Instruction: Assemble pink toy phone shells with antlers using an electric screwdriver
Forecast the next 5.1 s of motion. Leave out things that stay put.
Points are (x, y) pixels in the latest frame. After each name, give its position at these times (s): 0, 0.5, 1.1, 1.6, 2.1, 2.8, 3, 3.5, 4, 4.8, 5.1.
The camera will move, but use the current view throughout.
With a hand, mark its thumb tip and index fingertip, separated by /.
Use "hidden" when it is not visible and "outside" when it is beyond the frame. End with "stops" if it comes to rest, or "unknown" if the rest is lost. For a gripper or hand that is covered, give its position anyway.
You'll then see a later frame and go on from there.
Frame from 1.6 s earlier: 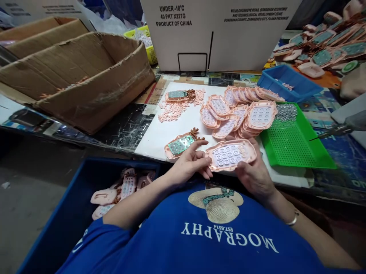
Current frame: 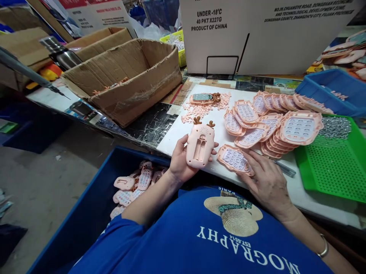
pink phone back shell with antlers: (200, 145) (201, 145) (265, 162) (343, 182) outside stops
pink phone front shell with keypad: (235, 160) (235, 160) (235, 160) (235, 160) (235, 160) (235, 160) (224, 150) (211, 151) (211, 157) stops
pink phone back shell with antlers: (203, 98) (203, 98) (203, 98) (203, 98) (203, 98) (203, 98) (203, 98) (203, 98) (209, 97) (215, 92) (230, 131)
left hand: (190, 133)/(212, 135) (196, 135)/(211, 133) (251, 169)/(261, 163) (234, 149)/(236, 141) (222, 147)/(222, 139) (208, 142)/(206, 134) (209, 144)/(213, 134) (189, 121)/(187, 111) (208, 106)/(212, 90) (217, 102)/(218, 82) (249, 130)/(239, 116)
right hand: (239, 170)/(243, 152) (241, 170)/(244, 154) (287, 185)/(268, 162) unknown

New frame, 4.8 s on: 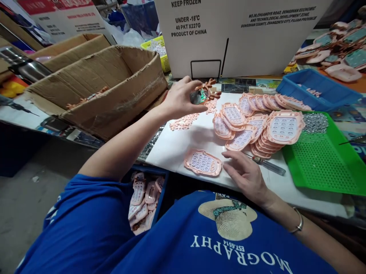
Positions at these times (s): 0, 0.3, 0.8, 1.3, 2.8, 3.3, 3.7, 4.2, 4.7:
pink phone back shell with antlers: (200, 96) (218, 137) (228, 158) (227, 158) (200, 161) (226, 160) (237, 183) (235, 191) (226, 174)
left hand: (203, 106)/(202, 85) (236, 137)/(226, 121) (241, 155)/(230, 138) (168, 131)/(165, 127) (177, 165)/(175, 156) (224, 166)/(226, 148) (230, 182)/(235, 168) (232, 189)/(234, 184) (213, 173)/(219, 161)
right hand: (225, 164)/(223, 154) (233, 161)/(239, 131) (241, 174)/(228, 133) (223, 169)/(220, 140) (199, 172)/(198, 151) (222, 175)/(227, 148) (241, 172)/(236, 166) (238, 185)/(236, 183) (239, 183)/(236, 178)

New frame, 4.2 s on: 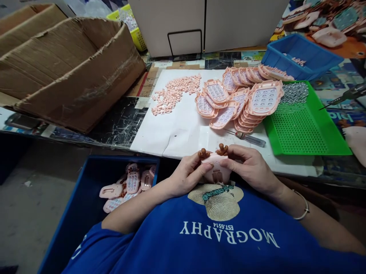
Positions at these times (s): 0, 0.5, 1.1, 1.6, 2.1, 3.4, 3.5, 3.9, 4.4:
pink phone back shell with antlers: (216, 167) (207, 152) (220, 150) (228, 139) (206, 140) (246, 155) stops
gray electric screwdriver: (355, 93) (355, 93) (355, 93) (355, 93) (355, 93) hidden hidden outside hidden
left hand: (212, 165)/(216, 161) (193, 152)/(199, 140) (212, 150)/(218, 140) (232, 155)/(231, 129) (209, 137)/(213, 126) (257, 143)/(258, 141) (257, 142)/(256, 140) (257, 144)/(254, 140) (258, 143)/(252, 138)
right hand: (217, 160)/(217, 160) (217, 158)/(217, 155) (230, 150)/(228, 143) (238, 140)/(235, 130) (337, 129)/outside unknown

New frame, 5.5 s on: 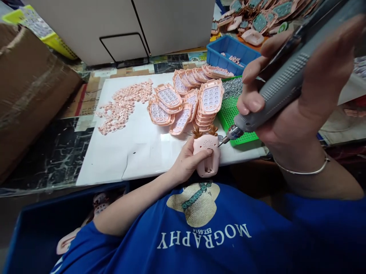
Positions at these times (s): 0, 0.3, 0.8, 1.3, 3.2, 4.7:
pink phone back shell with antlers: (206, 155) (207, 156) (206, 160) (205, 161) (206, 161) (211, 164)
gray electric screwdriver: (297, 70) (280, 75) (287, 76) hidden hidden outside
left hand: (212, 151)/(208, 138) (212, 150)/(210, 138) (213, 147)/(209, 139) (215, 147)/(209, 139) (212, 153)/(212, 136) (216, 170)/(220, 161)

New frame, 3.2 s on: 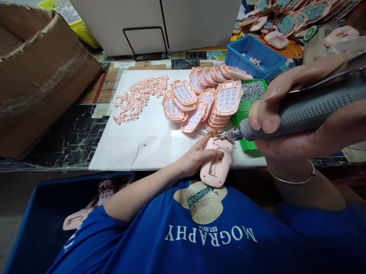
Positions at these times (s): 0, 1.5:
left hand: (224, 154)/(225, 138) (227, 172)/(230, 164)

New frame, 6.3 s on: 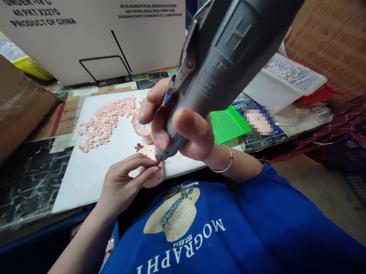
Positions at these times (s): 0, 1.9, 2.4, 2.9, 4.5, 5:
pink phone back shell with antlers: (150, 166) (155, 166) (138, 161) (142, 154) (138, 164) (163, 164)
gray electric screwdriver: (220, 61) (173, 130) (164, 137) (154, 145) hidden (253, 41)
left hand: (158, 167)/(158, 170) (160, 169)/(137, 143) (141, 160)/(138, 145) (148, 150)/(139, 140) (142, 166)/(145, 152) (166, 174)/(184, 164)
right hand: (162, 102)/(122, 110) (189, 112)/(164, 120) unknown

